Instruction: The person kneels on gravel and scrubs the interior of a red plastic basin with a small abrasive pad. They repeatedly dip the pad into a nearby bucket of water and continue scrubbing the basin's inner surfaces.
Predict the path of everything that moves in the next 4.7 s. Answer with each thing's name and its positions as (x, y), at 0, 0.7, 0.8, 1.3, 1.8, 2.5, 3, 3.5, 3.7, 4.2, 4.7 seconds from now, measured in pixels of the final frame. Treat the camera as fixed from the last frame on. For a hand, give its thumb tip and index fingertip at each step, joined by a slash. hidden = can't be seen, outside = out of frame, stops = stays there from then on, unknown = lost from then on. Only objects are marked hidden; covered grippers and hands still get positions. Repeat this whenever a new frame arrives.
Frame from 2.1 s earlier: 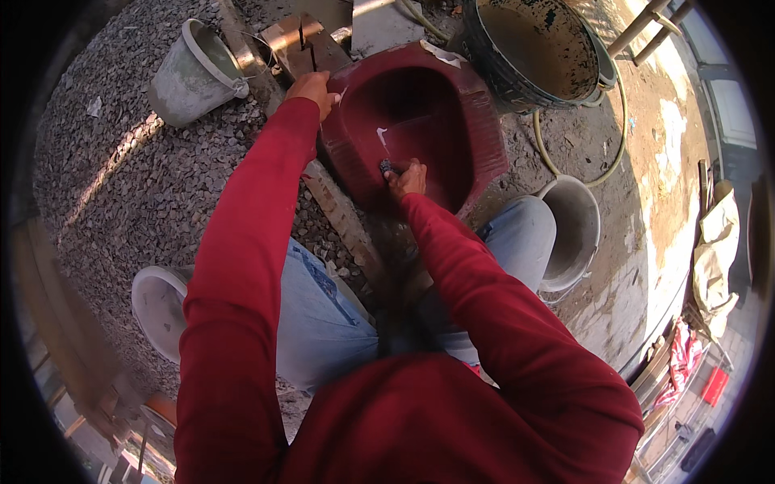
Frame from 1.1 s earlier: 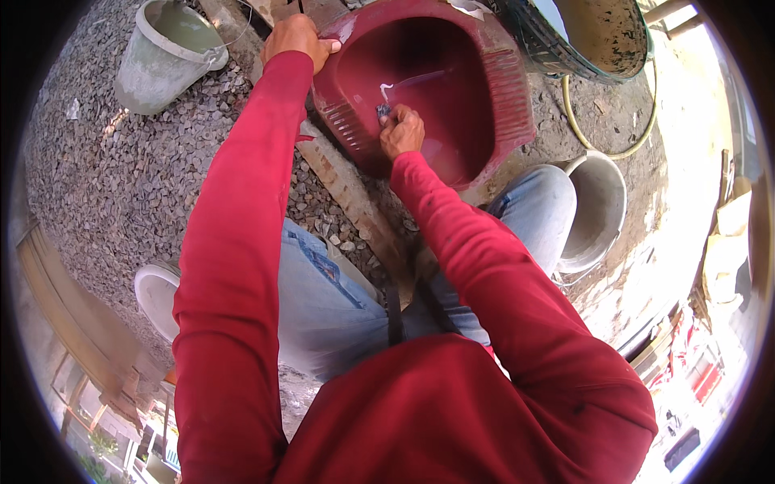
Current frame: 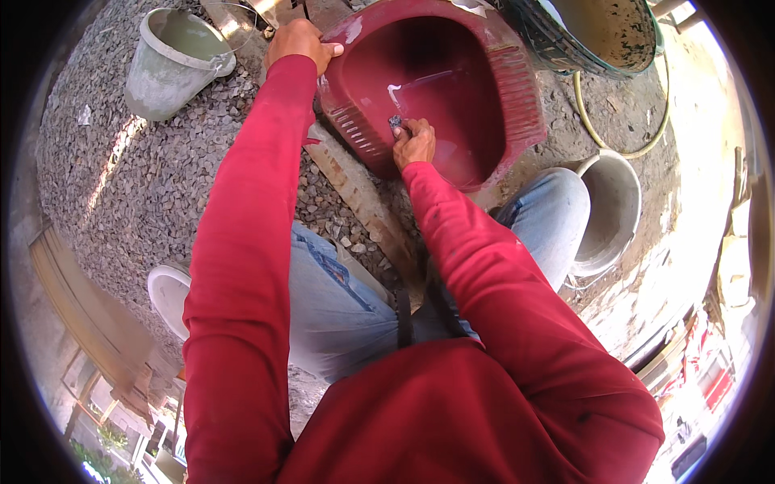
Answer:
small gray abrasive pad: (396, 123) (398, 106) (394, 117) (396, 111) (404, 110) (395, 120) (390, 126) (386, 124) (395, 120) (395, 115) (405, 126)

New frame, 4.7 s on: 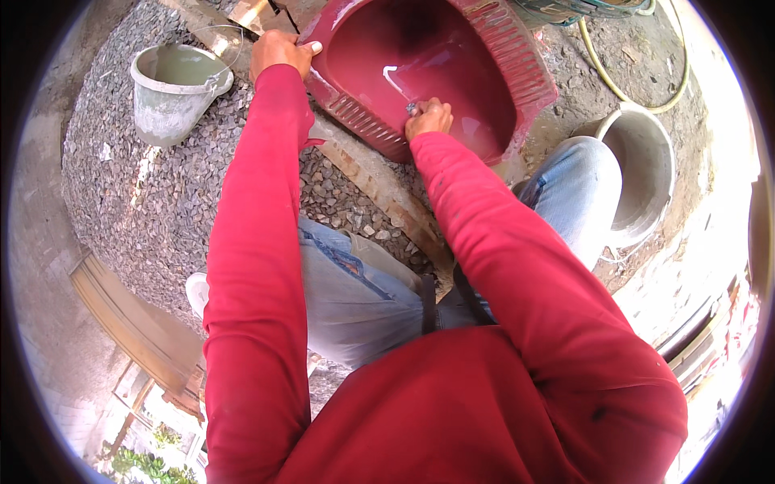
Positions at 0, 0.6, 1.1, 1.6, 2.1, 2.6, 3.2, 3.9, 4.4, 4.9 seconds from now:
small gray abrasive pad: (413, 109) (392, 115) (401, 108) (399, 114) (424, 126) (399, 111) (400, 107) (403, 115) (421, 124) (422, 110)

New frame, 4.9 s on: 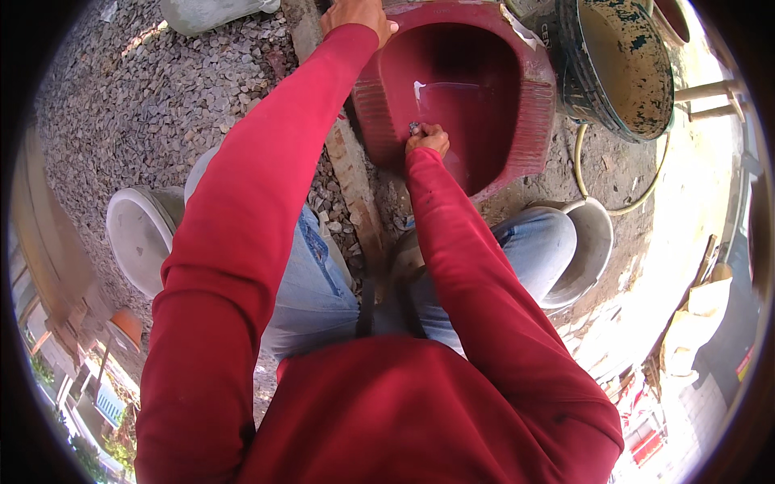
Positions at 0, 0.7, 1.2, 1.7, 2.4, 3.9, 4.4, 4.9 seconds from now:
small gray abrasive pad: (415, 128) (423, 120) (420, 118) (421, 124) (406, 128) (435, 152) (394, 124) (411, 87)
left hand: (392, 21)/(374, 9) (390, 22)/(370, 14) (391, 21)/(371, 14) (386, 24)/(369, 7) (382, 22)/(366, 7) (378, 22)/outside (393, 133)/(401, 110) (400, 110)/(416, 97)
right hand: (414, 135)/(415, 130) (420, 131)/(419, 124) (419, 123)/(418, 116) (417, 133)/(417, 126) (413, 137)/(417, 134) (447, 149)/(447, 150) (415, 121)/(404, 119) (671, 189)/(665, 178)

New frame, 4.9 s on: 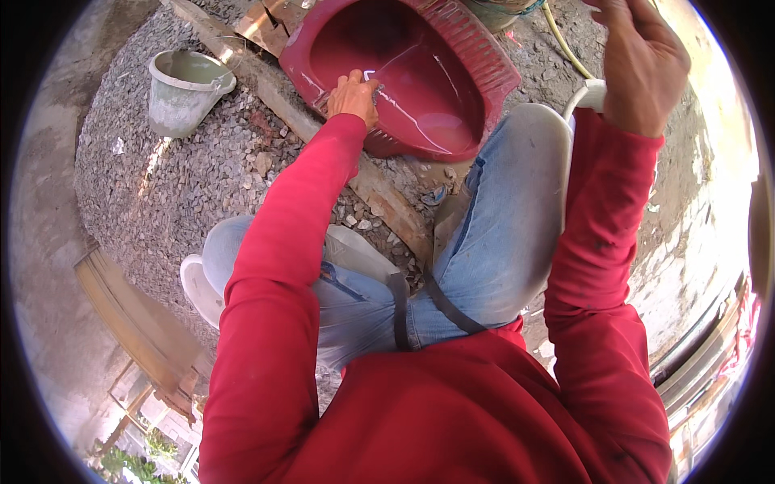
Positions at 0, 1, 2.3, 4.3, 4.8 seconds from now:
small gray abrasive pad: (369, 79) hidden hidden hidden (425, 137)
left hand: (371, 101)/(379, 83) (394, 108)/(395, 106) (398, 110)/(405, 103) (423, 130)/(426, 124) (429, 136)/(437, 129)
right hand: outside (540, 326)/(545, 326) (493, 322)/(497, 321) unknown

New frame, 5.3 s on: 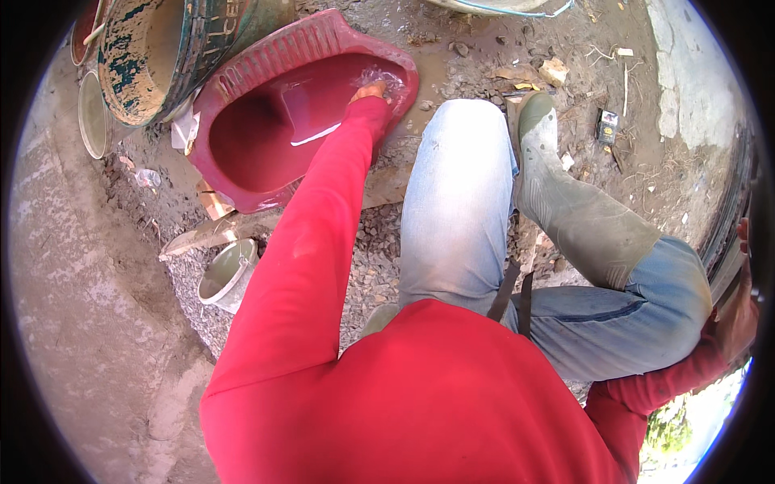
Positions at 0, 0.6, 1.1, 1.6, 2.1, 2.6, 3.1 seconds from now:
small gray abrasive pad: hidden hidden hidden hidden (351, 113) (334, 110) (317, 110)
left hand: (389, 103)/(385, 91) (390, 95)/(385, 88) (355, 121)/(350, 115) (343, 118)/(337, 113) (347, 114)/(342, 112) (339, 110)/(329, 108) (325, 109)/(318, 112)

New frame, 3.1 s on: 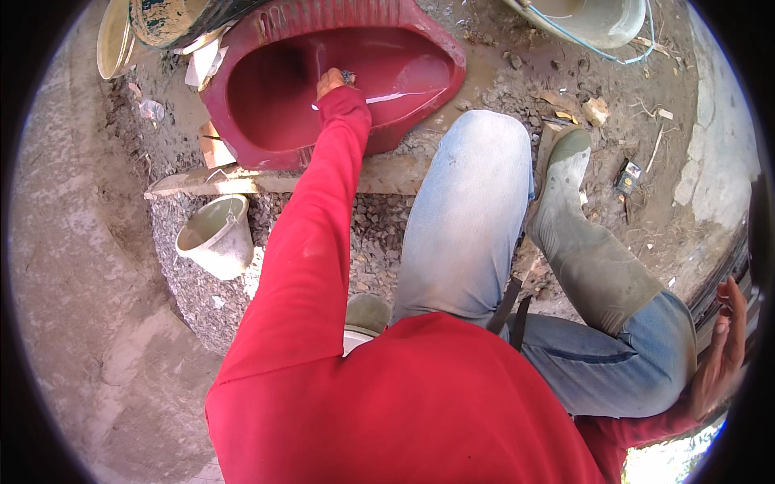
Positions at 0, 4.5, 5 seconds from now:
left hand: (357, 78)/(348, 79) (355, 101)/(348, 90) (369, 99)/(366, 91)

